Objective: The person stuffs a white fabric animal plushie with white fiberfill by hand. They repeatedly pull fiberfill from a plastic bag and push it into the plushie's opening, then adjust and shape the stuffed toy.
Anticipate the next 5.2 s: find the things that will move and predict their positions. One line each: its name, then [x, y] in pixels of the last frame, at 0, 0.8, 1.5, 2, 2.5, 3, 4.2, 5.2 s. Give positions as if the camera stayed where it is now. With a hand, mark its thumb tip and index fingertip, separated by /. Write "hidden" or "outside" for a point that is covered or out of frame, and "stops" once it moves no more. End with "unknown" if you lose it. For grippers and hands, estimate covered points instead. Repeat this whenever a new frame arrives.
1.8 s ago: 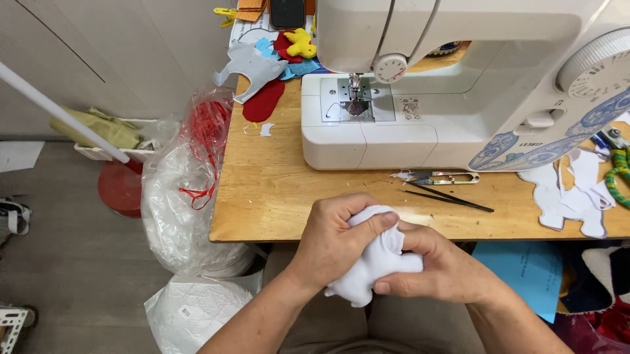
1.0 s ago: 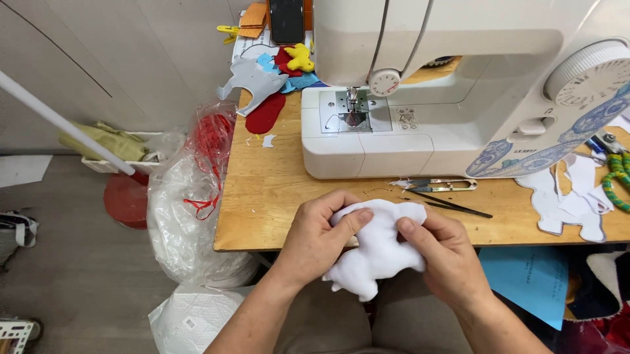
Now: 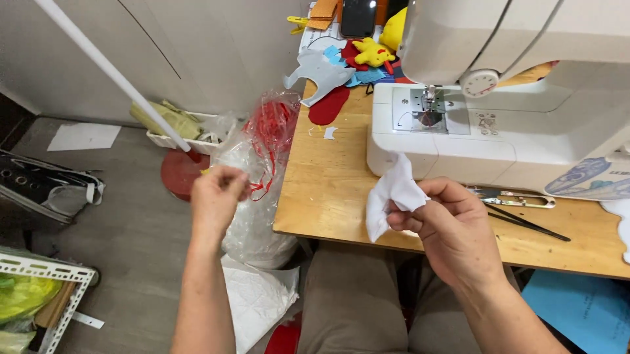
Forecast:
white fabric animal plushie: [394, 195] [401, 195] [410, 194] [410, 194] [419, 197] [415, 197] [401, 197] [388, 185]
clump of white fiberfill: hidden hidden hidden hidden hidden hidden [230, 184] [389, 248]
left hand: [246, 176]/[246, 178] [310, 223]/[310, 217] [313, 218]/[313, 216] [299, 210]/[299, 212] [264, 212]/[269, 208] [234, 268]/[227, 213] [239, 192]/[232, 186] [390, 227]/[378, 209]
right hand: [412, 202]/[410, 196] [428, 200]/[422, 198] [438, 197]/[431, 195] [438, 196]/[431, 195] [447, 201]/[440, 200] [442, 200]/[438, 199] [427, 199]/[422, 197] [396, 222]/[392, 212]

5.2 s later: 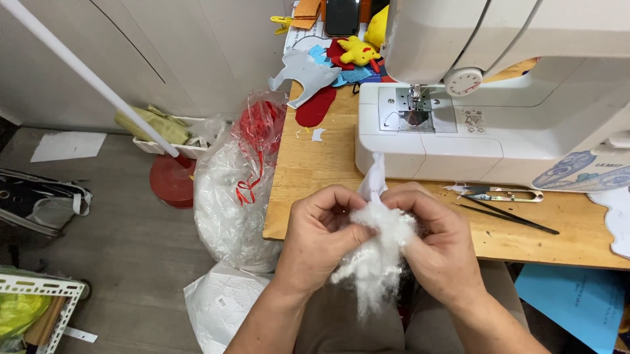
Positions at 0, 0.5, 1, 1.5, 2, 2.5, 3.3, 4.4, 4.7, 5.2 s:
white fabric animal plushie: [373, 187] [373, 187] [379, 187] [366, 198] [370, 185] [376, 182] [377, 177] [362, 190] [350, 193] [357, 184]
clump of white fiberfill: [377, 251] [378, 245] [380, 247] [367, 262] [363, 247] [351, 236] [360, 222] [352, 232] [348, 237] [352, 216]
left hand: [377, 229]/[364, 211] [354, 221]/[367, 214] [368, 210]/[359, 205] [352, 212]/[358, 188] [366, 216]/[360, 202] [351, 213]/[355, 175] [359, 222]/[354, 197] [351, 224]/[347, 195] [340, 193]/[333, 197] [341, 220]/[339, 218]
right hand: [383, 224]/[379, 214] [380, 214]/[382, 214] [386, 208]/[384, 207] [369, 213]/[372, 217] [382, 211]/[379, 214] [379, 208]/[382, 213] [380, 212]/[378, 208] [374, 220]/[375, 224] [355, 229]/[359, 234] [368, 215]/[371, 219]

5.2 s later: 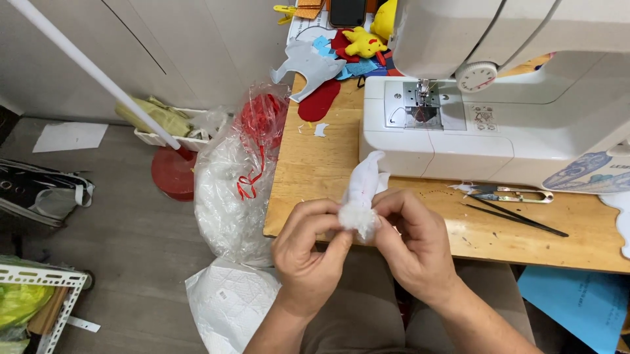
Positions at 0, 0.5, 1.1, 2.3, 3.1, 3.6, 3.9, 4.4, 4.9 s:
white fabric animal plushie: [364, 186] [372, 188] [369, 187] [352, 234] [377, 242] [376, 250] [372, 251] [385, 262] [376, 238]
clump of white fiberfill: [358, 219] [344, 206] [343, 203] hidden hidden hidden hidden hidden hidden
left hand: [347, 223]/[345, 222] [357, 230]/[352, 210] [348, 217]/[335, 199] [325, 217]/[337, 211] [392, 260]/[376, 234] [351, 223]/[363, 211] [365, 215]/[357, 218] [400, 275]/[381, 258] [391, 249]/[348, 218]
right hand: [375, 219]/[378, 222] [364, 228]/[370, 236] [369, 223]/[371, 227] [392, 187]/[377, 166] [370, 195]/[367, 202] [371, 206]/[366, 206] [375, 205]/[367, 205] [370, 213]/[368, 219] [393, 201]/[384, 197]

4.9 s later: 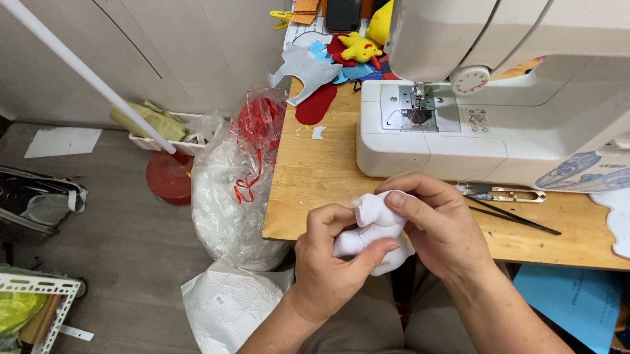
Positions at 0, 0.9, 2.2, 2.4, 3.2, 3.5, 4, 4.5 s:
white fabric animal plushie: [376, 234] [386, 235] [372, 212] [378, 210] [385, 202] [389, 195] [400, 191] [386, 200]
left hand: [392, 244]/[348, 215] [402, 242]/[383, 223] [367, 219]/[344, 201] [365, 211]/[364, 210] [338, 207]/[347, 213] [382, 239]/[363, 208] [390, 228]/[373, 195] [346, 200]/[362, 193]
right hand: [392, 198]/[383, 194] [379, 200]/[378, 203] [391, 246]/[389, 205] [391, 236]/[392, 205] [420, 191]/[409, 180] [422, 183]/[417, 172] [435, 194]/[423, 157] [409, 205]/[406, 179]

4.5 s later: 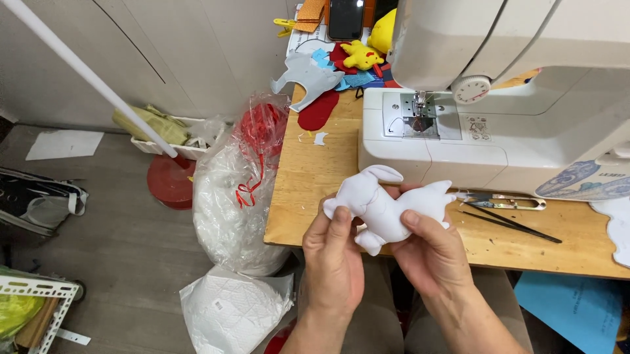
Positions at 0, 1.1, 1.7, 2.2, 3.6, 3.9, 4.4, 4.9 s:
white fabric animal plushie: [384, 209] [345, 187] [323, 184] [327, 165] [335, 165] [338, 164] [344, 165] [345, 165]
left hand: [344, 209]/[359, 202] [331, 235]/[344, 216] [331, 213]/[320, 206] [248, 217]/[249, 211] [282, 208]/[278, 199] [281, 223]/[277, 218] [279, 209]/[280, 209] [278, 197]/[287, 202]
right hand: [406, 215]/[404, 189] [345, 239]/[350, 208] [342, 201]/[343, 199] [337, 191]/[338, 189] [359, 187]/[356, 186] [361, 186]/[358, 185] [365, 183]/[362, 182] [366, 180]/[361, 184]

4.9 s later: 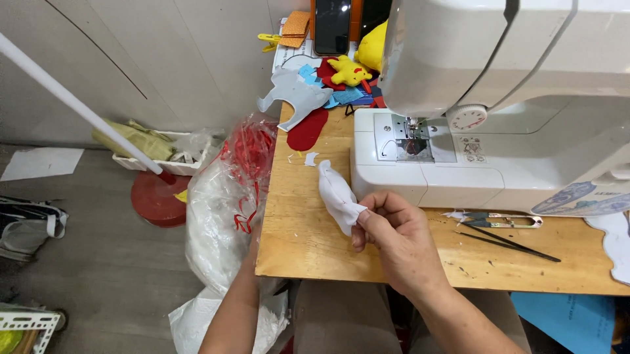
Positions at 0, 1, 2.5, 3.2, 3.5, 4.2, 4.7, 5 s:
white fabric animal plushie: [339, 197] [328, 197] [331, 209] [339, 197] [335, 203] [325, 217] [336, 216] [334, 215]
clump of white fiberfill: hidden [339, 271] [322, 261] [315, 247] [332, 258] [316, 261] [337, 265] [330, 263]
left hand: [269, 220]/[279, 223] [347, 294]/[306, 219] [322, 245]/[309, 243] [270, 267]/[285, 200] [318, 254]/[314, 243] [331, 241]/[301, 229] [322, 261]/[333, 245] [322, 261]/[326, 260]
right hand: [362, 212]/[356, 216] [344, 225]/[349, 221] [340, 241]/[343, 244] [353, 223]/[354, 228] [349, 240]/[349, 237] [332, 254]/[338, 258] [345, 247]/[352, 251] [344, 251]/[349, 255]

